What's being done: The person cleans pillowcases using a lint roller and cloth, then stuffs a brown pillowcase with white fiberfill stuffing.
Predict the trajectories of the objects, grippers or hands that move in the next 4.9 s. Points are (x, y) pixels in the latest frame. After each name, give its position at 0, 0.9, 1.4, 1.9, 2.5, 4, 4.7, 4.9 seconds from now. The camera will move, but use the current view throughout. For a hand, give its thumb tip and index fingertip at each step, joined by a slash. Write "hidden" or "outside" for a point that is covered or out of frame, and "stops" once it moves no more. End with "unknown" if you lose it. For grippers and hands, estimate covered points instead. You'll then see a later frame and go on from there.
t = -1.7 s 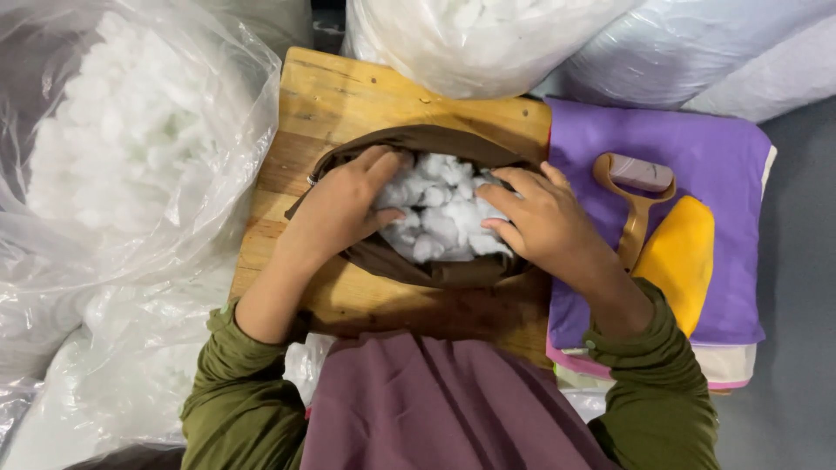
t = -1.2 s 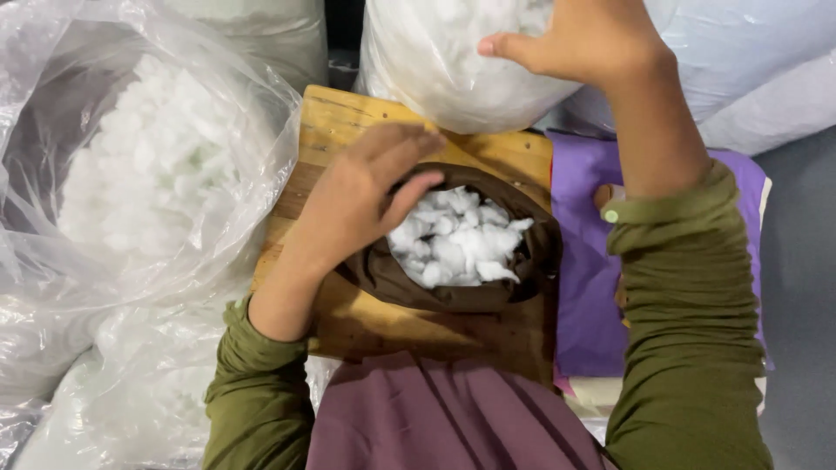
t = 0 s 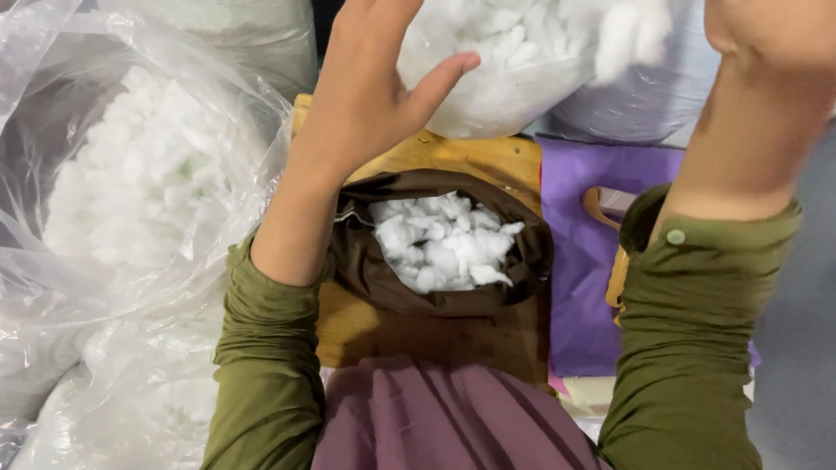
handful of white fiberfill: (634, 33) (481, 256) (454, 239) (456, 254) (453, 246) hidden hidden hidden
left hand: (474, 80)/outside (445, 251)/(467, 236) (447, 266)/(455, 211) (432, 242)/(423, 230) (398, 243)/(409, 207) (421, 270)/(428, 238) (459, 275)/(457, 253) (416, 240)/(414, 245)
right hand: (605, 68)/(601, 19) (473, 245)/(483, 225) (481, 263)/(469, 233) (498, 262)/(507, 244) (480, 271)/(482, 233) (548, 236)/(549, 225) (527, 258)/(524, 253) (489, 279)/(492, 252)

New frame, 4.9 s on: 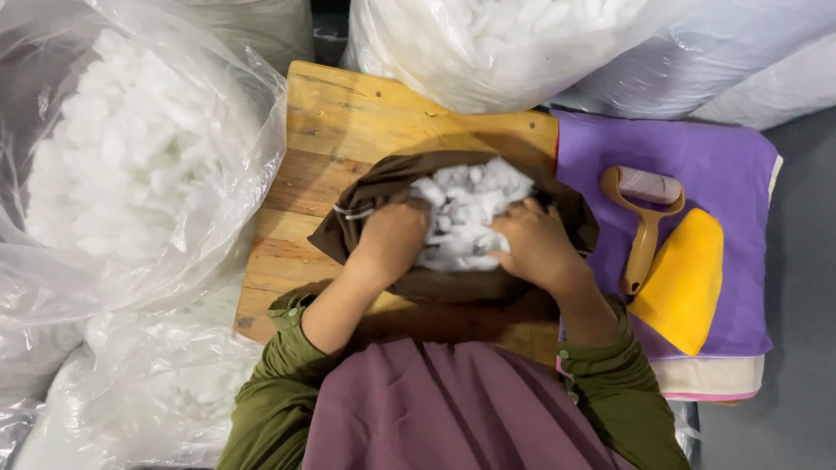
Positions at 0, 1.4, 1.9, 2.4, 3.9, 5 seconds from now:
brown pillowcase: (453, 226) (446, 225) (446, 225) (446, 225) (446, 225) (434, 209)
left hand: (417, 219)/(415, 225) (439, 192)/(440, 188) (451, 258)/(443, 146) (452, 223)/(444, 211) (436, 226)/(445, 199) (435, 242)/(439, 208)
right hand: (493, 258)/(496, 231) outside unknown

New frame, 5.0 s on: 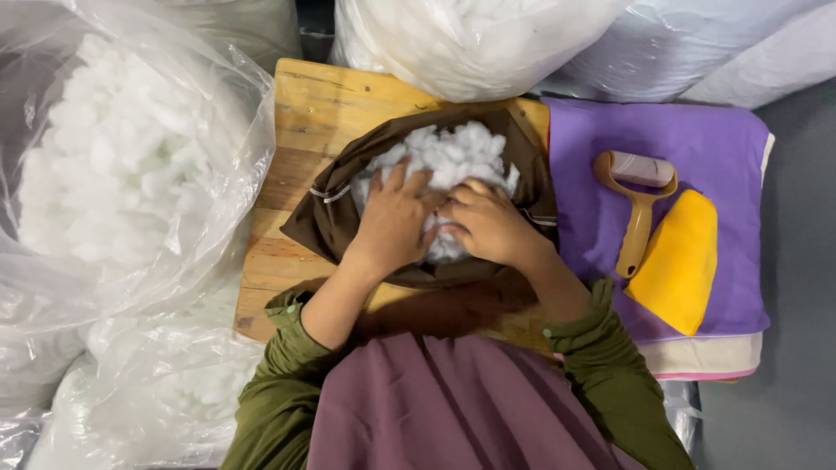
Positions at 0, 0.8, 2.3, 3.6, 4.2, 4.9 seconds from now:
brown pillowcase: (428, 198) (447, 202) (469, 201) (435, 192) stops
left hand: (430, 232)/(433, 197) (347, 187)/(325, 167) (309, 147)/(316, 126) (438, 178)/(454, 146) (404, 201)/(409, 163) (432, 142)/(435, 106)
right hand: (451, 227)/(443, 213) (574, 203)/(579, 202) (670, 140)/(644, 141) (493, 185)/(486, 144) (458, 214)/(442, 195) (422, 10)/outside

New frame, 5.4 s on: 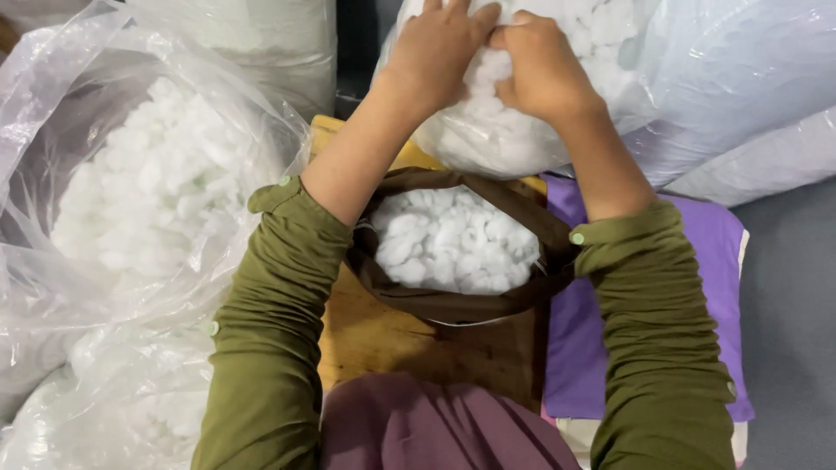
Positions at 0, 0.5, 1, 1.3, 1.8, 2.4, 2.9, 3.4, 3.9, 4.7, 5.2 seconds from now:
handful of white fiberfill: hidden (657, 44) (506, 262) (446, 269) (438, 257) (443, 256) (438, 267) (435, 259) (434, 249) (454, 253) (452, 242)
left hand: (453, 76)/(488, 10) (469, 75)/(468, 52) (463, 371)/(473, 192) (452, 257)/(449, 246) (400, 240)/(410, 214) (417, 244)/(419, 216) (447, 262)/(452, 253) (428, 260)/(427, 236) (418, 249)/(423, 225) (418, 248)/(434, 231) (431, 271)/(444, 250)
right hand: (509, 84)/(488, 44) (644, 69)/(660, 36) (525, 277)/(537, 225) (453, 273)/(445, 264) (510, 266)/(495, 231) (482, 269)/(476, 259) (456, 293)/(448, 279) (455, 290)/(455, 273) (461, 279)/(455, 263) (493, 237)/(485, 239) (446, 278)/(447, 254)

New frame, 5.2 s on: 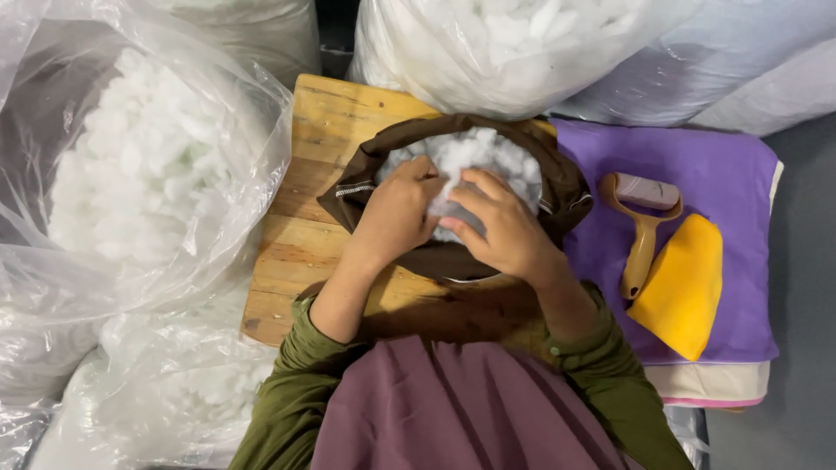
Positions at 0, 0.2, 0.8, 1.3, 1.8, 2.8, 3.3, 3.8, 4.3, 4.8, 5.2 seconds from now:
left hand: (431, 216)/(444, 192) (417, 207)/(415, 176) (381, 192)/(398, 178) (403, 173)/(401, 182) (410, 205)/(428, 180) (399, 205)/(398, 195) (448, 232)/(470, 174) (357, 205)/(330, 165) (314, 200)/(308, 160) (296, 176)/(294, 139) (315, 176)/(324, 140)
right hand: (447, 222)/(446, 196) (455, 227)/(455, 213) (475, 219)/(470, 186) (513, 178)/(502, 179) (506, 199)/(483, 201) (508, 215)/(505, 222) (493, 207)/(484, 191) (578, 198)/(588, 168) (641, 196)/(655, 172) (641, 199)/(662, 184) (619, 185)/(612, 165)

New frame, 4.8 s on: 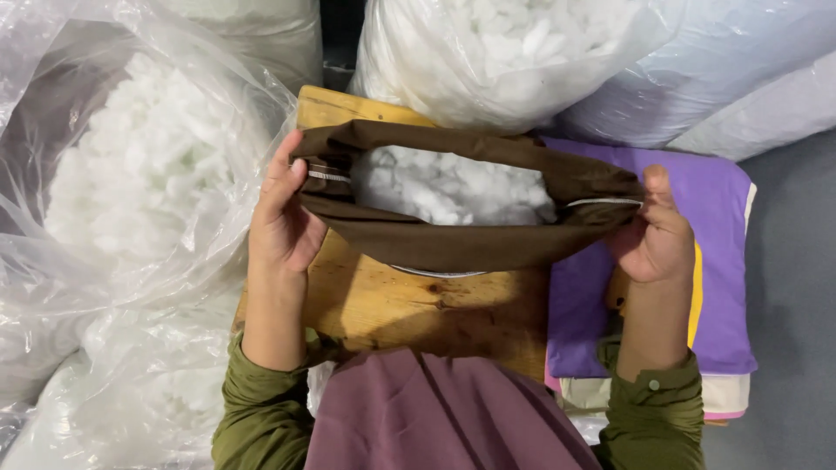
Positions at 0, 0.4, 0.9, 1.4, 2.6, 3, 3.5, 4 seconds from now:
brown pillowcase: (464, 198) (458, 208) (460, 203) (454, 180) stops
handful of white fiberfill: hidden hidden hidden hidden outside (508, 114) (487, 165) (458, 188)
left hand: (301, 170)/(300, 135) (320, 171)/(329, 138) (361, 175)/(348, 130) (453, 174)/(462, 133) unknown
right hand: (633, 205)/(653, 189) (612, 191)/(605, 172) (577, 163)/(579, 161) outside (579, 55)/(627, 19) (503, 189)/(513, 197) (472, 224)/(481, 223) (463, 223)/(461, 196)

